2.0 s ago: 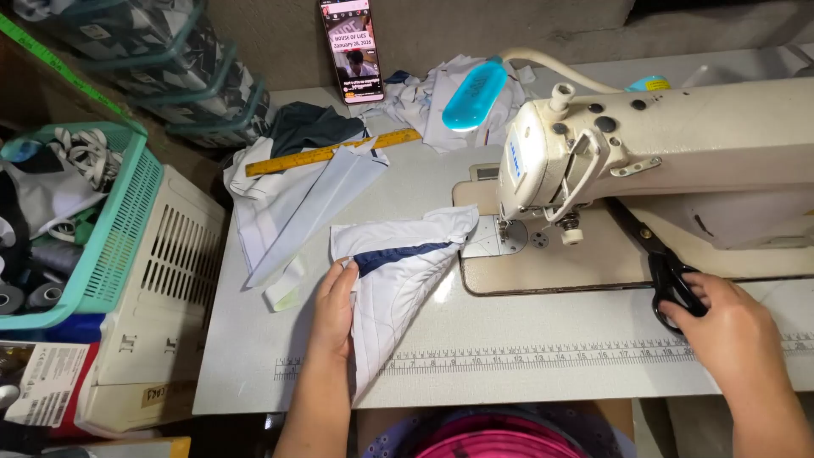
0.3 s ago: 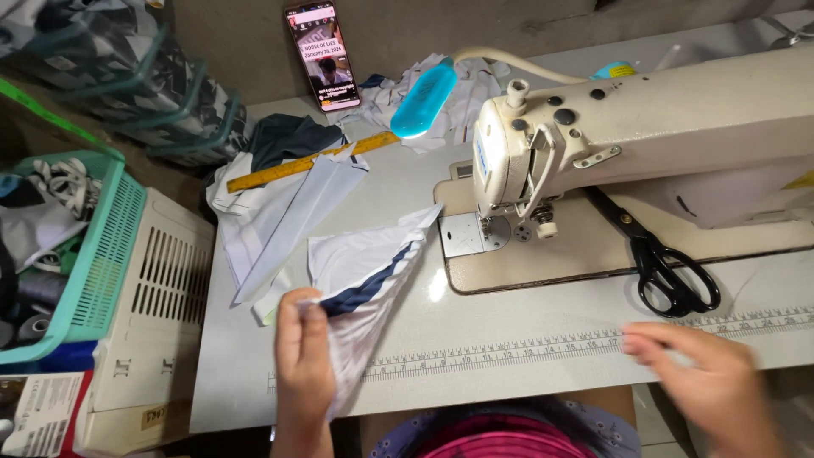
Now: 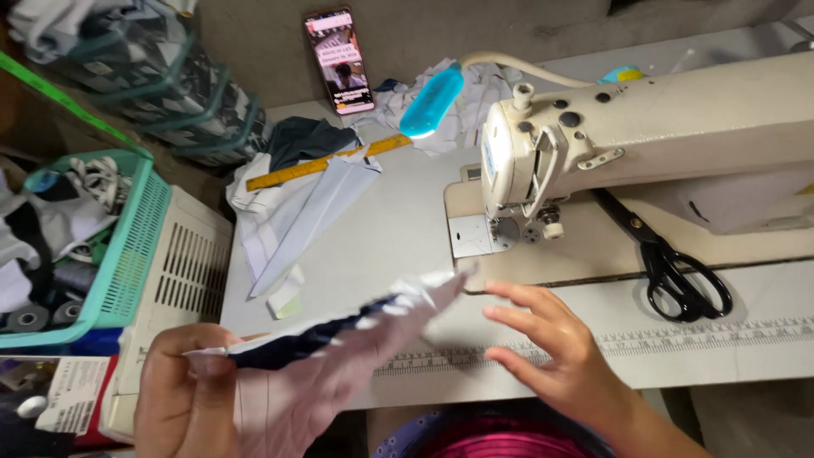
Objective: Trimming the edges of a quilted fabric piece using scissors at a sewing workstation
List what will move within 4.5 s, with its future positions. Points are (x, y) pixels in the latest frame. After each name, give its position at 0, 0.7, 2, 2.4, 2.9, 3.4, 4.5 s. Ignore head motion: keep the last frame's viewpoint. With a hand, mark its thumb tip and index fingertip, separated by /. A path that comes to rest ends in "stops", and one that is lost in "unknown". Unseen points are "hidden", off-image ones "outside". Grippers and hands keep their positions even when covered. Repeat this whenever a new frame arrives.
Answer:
white quilted fabric square with navy strip: (312, 363) (377, 303) (389, 314) (395, 312) (416, 322) (421, 329) (414, 334)
left hand: (233, 354)/(235, 343) (411, 289)/(392, 252) (321, 322)/(291, 303) (391, 317)/(353, 276) (332, 260)/(325, 234) (467, 301)/(467, 259) (469, 236)/(472, 233)
right hand: (490, 358)/(489, 313) (479, 335)/(465, 306) (468, 350)/(463, 321) (432, 367)/(419, 309) (449, 386)/(442, 325) (458, 387)/(451, 328) (470, 368)/(470, 314)

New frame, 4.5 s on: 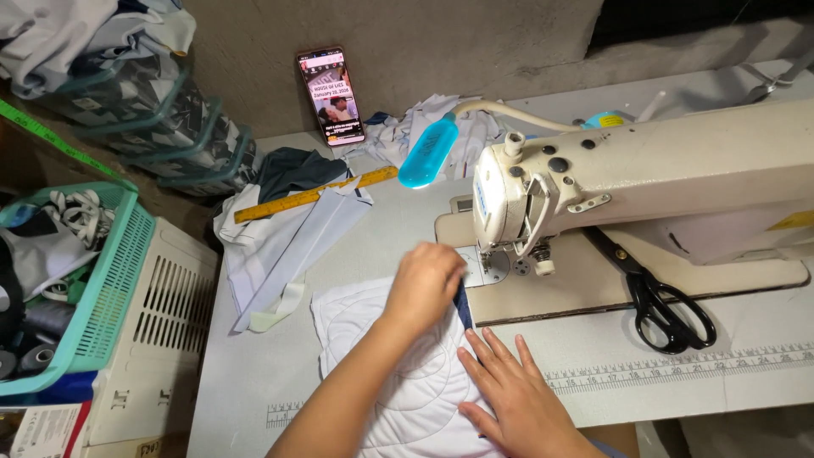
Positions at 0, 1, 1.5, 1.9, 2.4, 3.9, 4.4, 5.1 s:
white quilted fabric square with navy strip: (401, 371) (413, 368) (422, 368) (420, 350) (424, 331) (421, 301) stops
left hand: (455, 270)/(458, 266) (469, 316)/(472, 280) (411, 257)/(420, 221) (471, 298)/(472, 259) (474, 274)/(478, 236) (476, 287)/(471, 243) (474, 290)/(467, 246) (466, 321)/(450, 264)
right hand: (458, 406)/(458, 350) (474, 407)/(478, 348) (477, 420)/(482, 359) (477, 388)/(482, 333) (478, 361)/(487, 309) (509, 360)/(497, 326) (504, 363)/(501, 335) (498, 389)/(498, 359)

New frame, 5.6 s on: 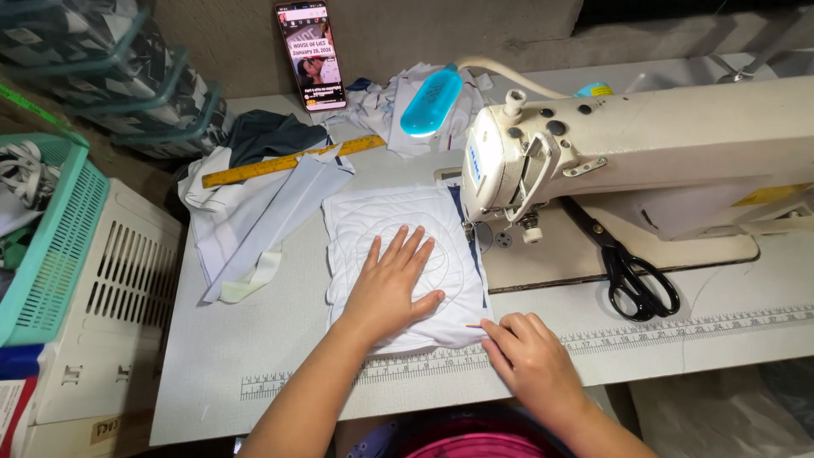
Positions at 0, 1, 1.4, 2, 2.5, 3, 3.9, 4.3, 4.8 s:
white quilted fabric square with navy strip: (404, 267) (405, 267) (404, 265) (404, 264) (405, 264) (403, 255) (385, 222) stops
left hand: (442, 293)/(432, 240) (441, 292)/(431, 239) (441, 291)/(430, 238) (440, 291)/(430, 238) (440, 290)/(430, 238) (436, 281)/(426, 227) (426, 233)/(403, 195) (448, 241)/(449, 206) (447, 242)/(452, 214)
right hand: (484, 345)/(483, 322) (484, 336)/(476, 323) (486, 338)/(479, 326) (485, 337)/(477, 328) (486, 337)/(477, 328) (483, 327)/(475, 318) (480, 291)/(469, 284) (480, 292)/(470, 285) (478, 280)/(475, 272)

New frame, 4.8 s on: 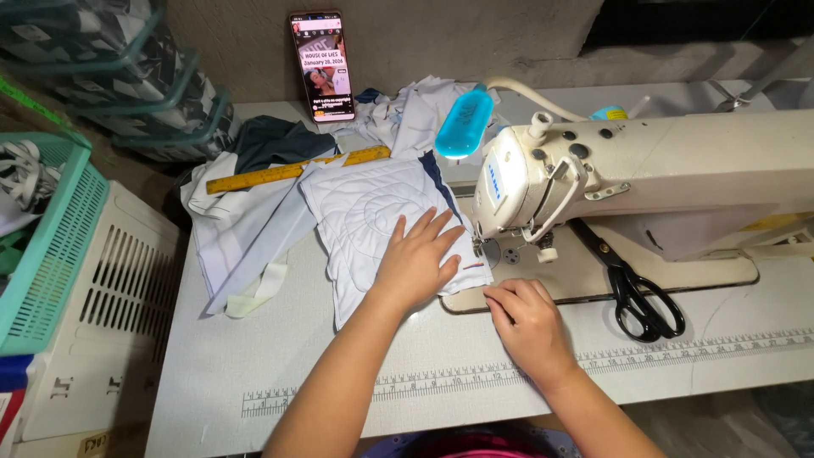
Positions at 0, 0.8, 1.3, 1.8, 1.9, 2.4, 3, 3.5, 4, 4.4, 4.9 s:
left hand: (457, 257)/(462, 228) (461, 262)/(455, 223) (465, 263)/(457, 216) (465, 261)/(445, 211) (465, 261)/(445, 211) (464, 262)/(445, 211) (476, 270)/(459, 229) (473, 275)/(473, 271) (493, 285)/(488, 271) (491, 288)/(490, 273) (471, 270)/(447, 220)
right hand: (490, 297)/(486, 289) (493, 298)/(485, 288) outside (790, 279)/(791, 247) (786, 281)/(786, 249) (776, 293)/(770, 258) stops

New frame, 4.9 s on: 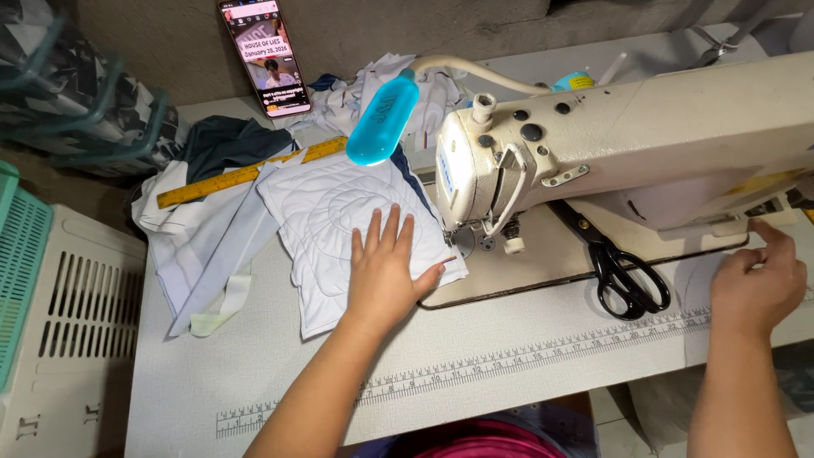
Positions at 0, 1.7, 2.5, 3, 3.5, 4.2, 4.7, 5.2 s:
white quilted fabric square with navy strip: (356, 235) (358, 237) (359, 238) (329, 246) (326, 244) (287, 244) (283, 249) (273, 244)
large black-handled scissors: (598, 243) (598, 243) (598, 243) (601, 243) (601, 247) (634, 295) (487, 373) (424, 345)
left hand: (441, 266)/(411, 215) (450, 270)/(429, 218) (450, 270)/(429, 218) (418, 279)/(399, 228) (415, 280)/(391, 231) (372, 267)/(364, 265) (362, 274)/(350, 279) (334, 277)/(328, 284)

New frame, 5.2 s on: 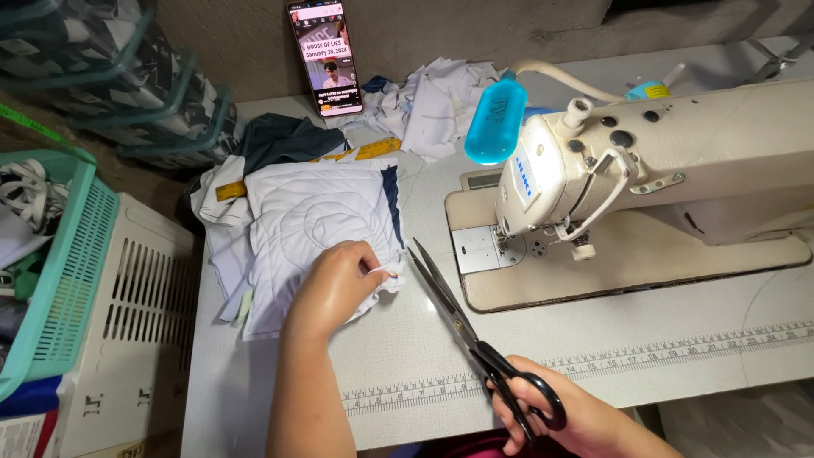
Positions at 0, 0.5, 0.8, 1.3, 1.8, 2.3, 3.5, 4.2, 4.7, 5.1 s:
white quilted fabric square with navy strip: (324, 239) (321, 244) (324, 246) (326, 249) (329, 247) (327, 247) (328, 246) (342, 240) (363, 253) (326, 321)
large black-handled scissors: (476, 345) (445, 334) (458, 327) (504, 353) (527, 358) (509, 340) (548, 319) (528, 325) (689, 328) (714, 275)
left hand: (382, 274)/(375, 281) (385, 280)/(376, 286) (392, 293)/(381, 289) (407, 282)/(405, 290) (398, 271)/(402, 285) (397, 265)/(402, 278) (399, 285)/(396, 289) (403, 249)/(413, 240) (324, 236)/(332, 219) (239, 331)/(245, 302)
right hand: (509, 382)/(491, 393) (471, 365)/(458, 378) (477, 371)/(476, 375) (529, 411)/(528, 399) (551, 430)/(551, 399) (539, 408)/(543, 364) (567, 388)/(570, 354) (546, 396)/(557, 346) (710, 400)/(727, 353) (703, 332)/(737, 314)

